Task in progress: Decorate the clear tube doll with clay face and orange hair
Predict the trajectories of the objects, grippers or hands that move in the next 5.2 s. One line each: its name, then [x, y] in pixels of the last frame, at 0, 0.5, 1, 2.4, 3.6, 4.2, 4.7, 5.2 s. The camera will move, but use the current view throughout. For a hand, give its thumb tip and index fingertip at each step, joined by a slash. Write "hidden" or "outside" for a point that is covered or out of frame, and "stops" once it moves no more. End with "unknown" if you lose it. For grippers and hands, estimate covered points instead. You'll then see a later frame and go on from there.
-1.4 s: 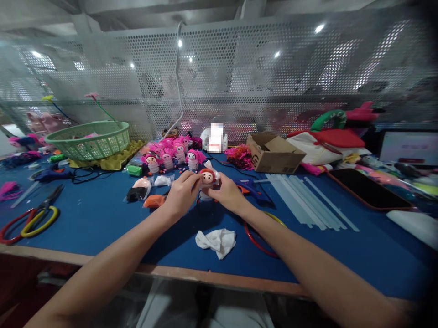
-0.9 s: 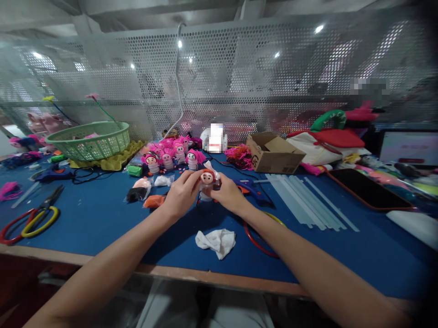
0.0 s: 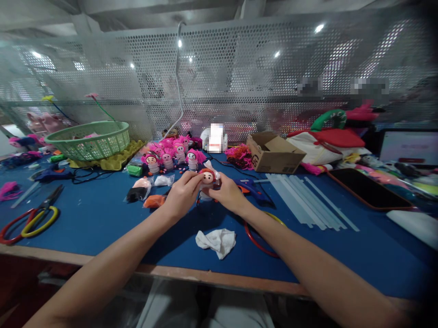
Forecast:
clear tube doll with clay face and orange hair: [207, 184] [208, 184] [207, 184] [203, 184] [199, 182] [195, 179] [199, 181] [198, 184]
left hand: [202, 182]/[207, 177] [201, 182]/[205, 176] [199, 184]/[209, 176] [209, 196]/[203, 175] [204, 193]/[197, 173] [203, 188]/[196, 172] [204, 191]/[198, 176] [201, 193]/[197, 177]
right hand: [204, 190]/[206, 177] [205, 189]/[207, 176] [206, 190]/[206, 178] [208, 177]/[207, 169] [213, 182]/[212, 182] [200, 207]/[198, 205] [200, 204]/[198, 205] [205, 202]/[203, 202]

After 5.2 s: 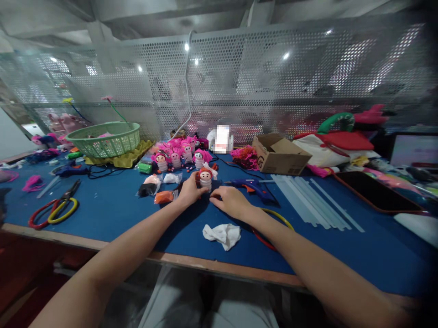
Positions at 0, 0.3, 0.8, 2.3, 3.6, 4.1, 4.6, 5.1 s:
small plastic bag of white clay: [172, 179] [172, 179] [175, 177] [202, 195] [201, 197] [202, 198] [189, 181] [175, 192]
left hand: [208, 190]/[203, 175] [198, 185]/[198, 172] [174, 180]/[178, 177] [207, 204]/[206, 194] [208, 205]/[204, 197] [207, 206]/[207, 198] [191, 188]/[190, 181] [170, 192]/[178, 191]
right hand: [211, 198]/[210, 199] [212, 196]/[211, 198] [210, 194]/[208, 199] [211, 199]/[209, 203] [209, 195]/[208, 199] [209, 190]/[213, 196] [212, 183]/[215, 190] [204, 197]/[209, 199]

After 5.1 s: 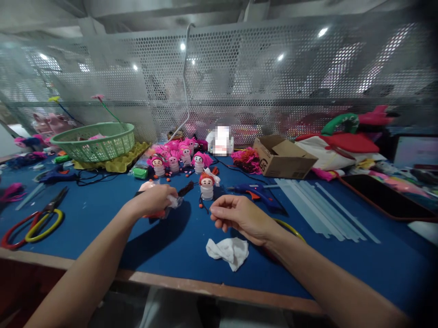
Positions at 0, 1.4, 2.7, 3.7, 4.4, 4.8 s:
small plastic bag of white clay: [174, 201] [164, 204] stops
left hand: [168, 201]/[177, 200] [208, 209]/[208, 211] [206, 204]/[203, 204] [201, 209]/[199, 209] [206, 210]/[207, 211] [205, 211]/[205, 211]
right hand: [209, 211]/[213, 212] [208, 206]/[212, 215] [211, 207]/[214, 214] [212, 219]/[211, 221] [207, 209]/[209, 216] [209, 209]/[209, 217]

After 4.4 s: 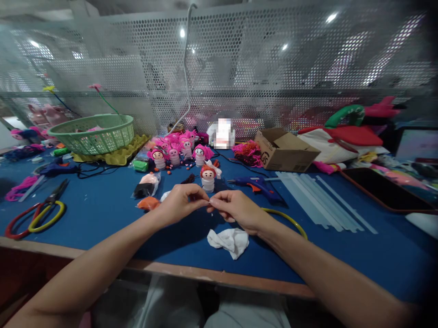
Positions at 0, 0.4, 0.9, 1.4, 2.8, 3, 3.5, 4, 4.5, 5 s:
right hand: [209, 200]/[210, 207] [210, 201]/[210, 209] [216, 213]/[214, 216] [216, 213]/[213, 216] [211, 197]/[212, 202] [211, 195]/[211, 202] [212, 199]/[212, 204] [213, 198]/[213, 204] [212, 196]/[214, 202] [213, 194]/[217, 200]

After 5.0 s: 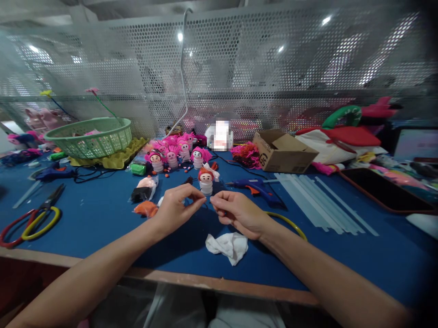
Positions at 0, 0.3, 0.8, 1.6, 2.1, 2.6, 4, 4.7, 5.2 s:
clear tube doll with clay face and orange hair: [206, 182] [206, 182] [206, 182] [206, 182] [206, 182] [206, 182] [206, 182] [206, 181] [219, 195]
left hand: [204, 199]/[204, 201] [204, 199]/[203, 200] [205, 204]/[205, 205] [197, 213]/[201, 218] [195, 217]/[201, 219] [205, 200]/[207, 200] [203, 188]/[201, 169] [211, 189]/[205, 168] [227, 203]/[217, 176]
right hand: [210, 199]/[215, 205] [211, 198]/[213, 205] [211, 197]/[215, 202] [210, 199]/[215, 203] [212, 199]/[214, 201] [214, 193]/[215, 201] [216, 193]/[214, 197] [218, 187]/[218, 192] [228, 182]/[219, 178]

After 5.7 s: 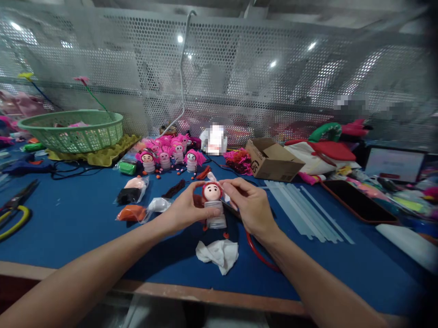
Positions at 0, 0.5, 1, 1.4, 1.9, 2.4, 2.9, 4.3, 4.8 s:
right hand: [224, 186]/[218, 185] [225, 184]/[222, 186] [222, 188]/[225, 190] [222, 188]/[222, 190] [222, 187]/[219, 190] [222, 188]/[227, 194] [222, 188]/[227, 195] [219, 194]/[211, 191] [220, 195]/[212, 191]

